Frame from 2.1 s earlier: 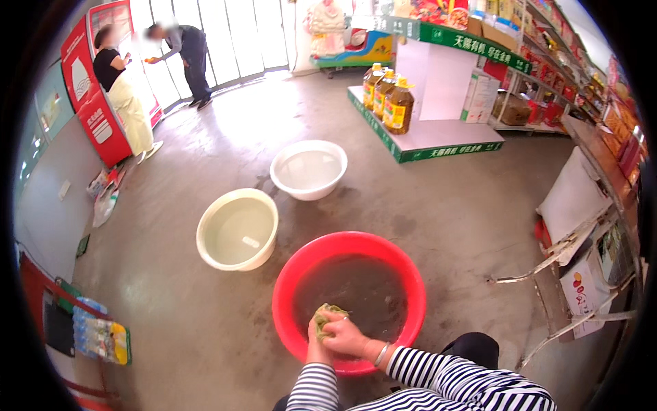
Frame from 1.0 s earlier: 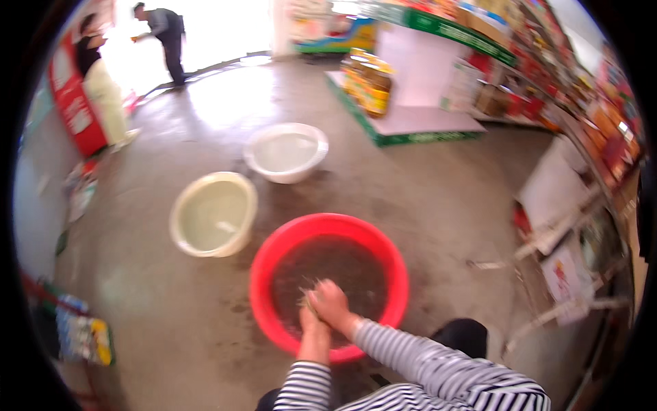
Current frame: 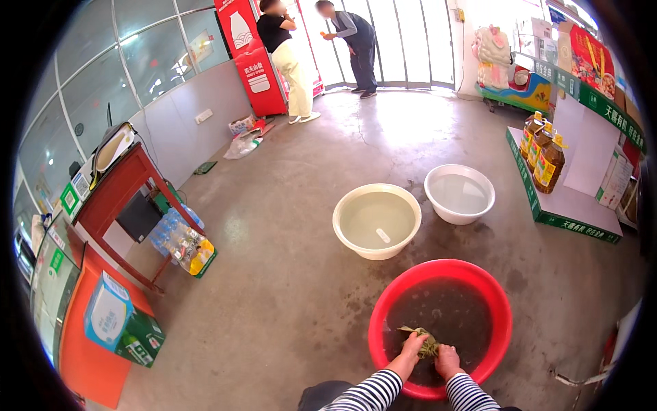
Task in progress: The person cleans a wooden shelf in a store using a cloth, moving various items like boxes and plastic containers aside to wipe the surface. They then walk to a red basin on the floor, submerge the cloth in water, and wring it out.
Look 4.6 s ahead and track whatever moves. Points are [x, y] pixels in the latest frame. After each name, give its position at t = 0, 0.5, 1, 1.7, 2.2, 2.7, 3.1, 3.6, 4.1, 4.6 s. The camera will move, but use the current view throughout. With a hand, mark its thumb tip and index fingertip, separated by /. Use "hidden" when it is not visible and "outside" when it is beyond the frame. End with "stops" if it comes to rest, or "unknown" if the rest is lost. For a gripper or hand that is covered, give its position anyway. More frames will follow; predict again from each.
olive green cloth: [426, 344] [427, 338] [438, 325] [430, 334] [432, 332] [436, 336] [427, 335] [424, 336] [425, 334] [436, 331]
left hand: [427, 333]/[424, 330] [425, 325]/[432, 330] [433, 317]/[439, 316] [431, 324]/[436, 328] [433, 322]/[439, 328] [434, 324]/[440, 329] [427, 325]/[438, 331] [416, 333]/[405, 323] [398, 323]/[419, 321] [434, 323]/[440, 320]
right hand: [439, 356]/[444, 348] [428, 343]/[432, 339] [447, 321]/[450, 313] [429, 330]/[432, 332] [440, 325]/[442, 328] [439, 319]/[441, 324] [432, 325]/[435, 333] [448, 351]/[452, 342] [448, 328]/[437, 325] [439, 318]/[443, 320]

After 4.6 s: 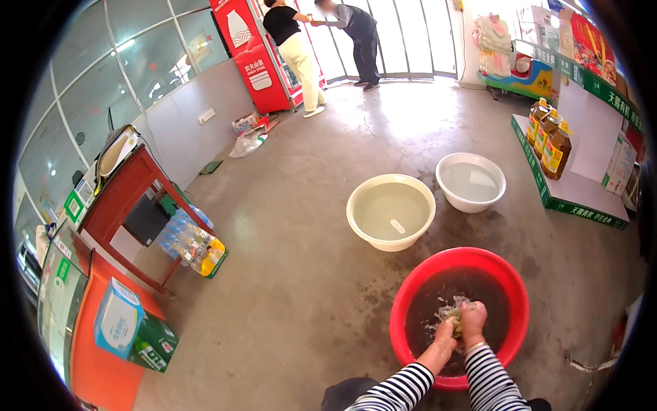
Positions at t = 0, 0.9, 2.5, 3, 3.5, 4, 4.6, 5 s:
olive green cloth: [456, 322] [453, 325] [453, 323] [448, 321] [454, 319] [464, 336] [455, 328] [460, 333]
right hand: [459, 309]/[462, 310] [455, 313]/[457, 315] [457, 327]/[459, 320] [447, 325]/[452, 325] [451, 322]/[455, 325] [464, 313]/[465, 317] [459, 312]/[459, 315] [478, 307]/[479, 315]

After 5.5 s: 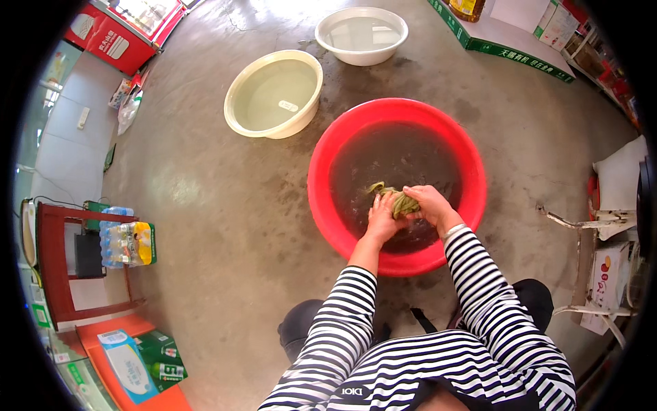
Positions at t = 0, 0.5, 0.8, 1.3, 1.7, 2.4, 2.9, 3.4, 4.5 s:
olive green cloth: [398, 201] [401, 189] [380, 195] [379, 189] [399, 193] [382, 202] [383, 191] [392, 184] [412, 180]
left hand: [403, 217]/[400, 194] [389, 176]/[392, 167] [368, 176]/[385, 177] [375, 174]/[386, 176] [381, 179]/[389, 181] [369, 190]/[376, 185] [362, 176]/[379, 171] [372, 175]/[392, 172] [411, 181]/[413, 164]
right hand: [409, 190]/[404, 200] [425, 178]/[405, 178] [386, 192]/[383, 181] [384, 187]/[388, 186] [421, 164]/[426, 173] [388, 195]/[383, 195] [394, 205]/[397, 201] [387, 185]/[390, 166] [419, 168]/[408, 171]

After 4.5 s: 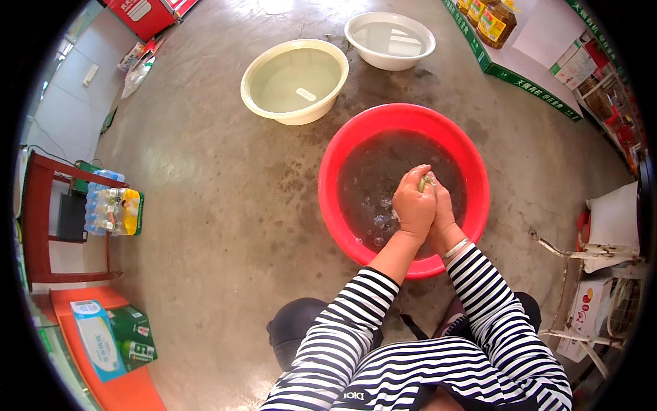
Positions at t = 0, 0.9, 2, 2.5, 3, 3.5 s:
olive green cloth: [424, 184] [388, 198] [388, 190] [387, 188] [395, 193] [415, 201]
left hand: [423, 185]/[427, 169] [378, 212]/[384, 197] [388, 174]/[396, 173] [387, 175]/[397, 181] [376, 200]/[373, 179] [406, 191]/[410, 187]
right hand: [431, 174]/[420, 175] [410, 217]/[409, 199] [385, 203]/[391, 196] [390, 196]/[396, 196] [419, 210]/[423, 197] [431, 196]/[428, 195]

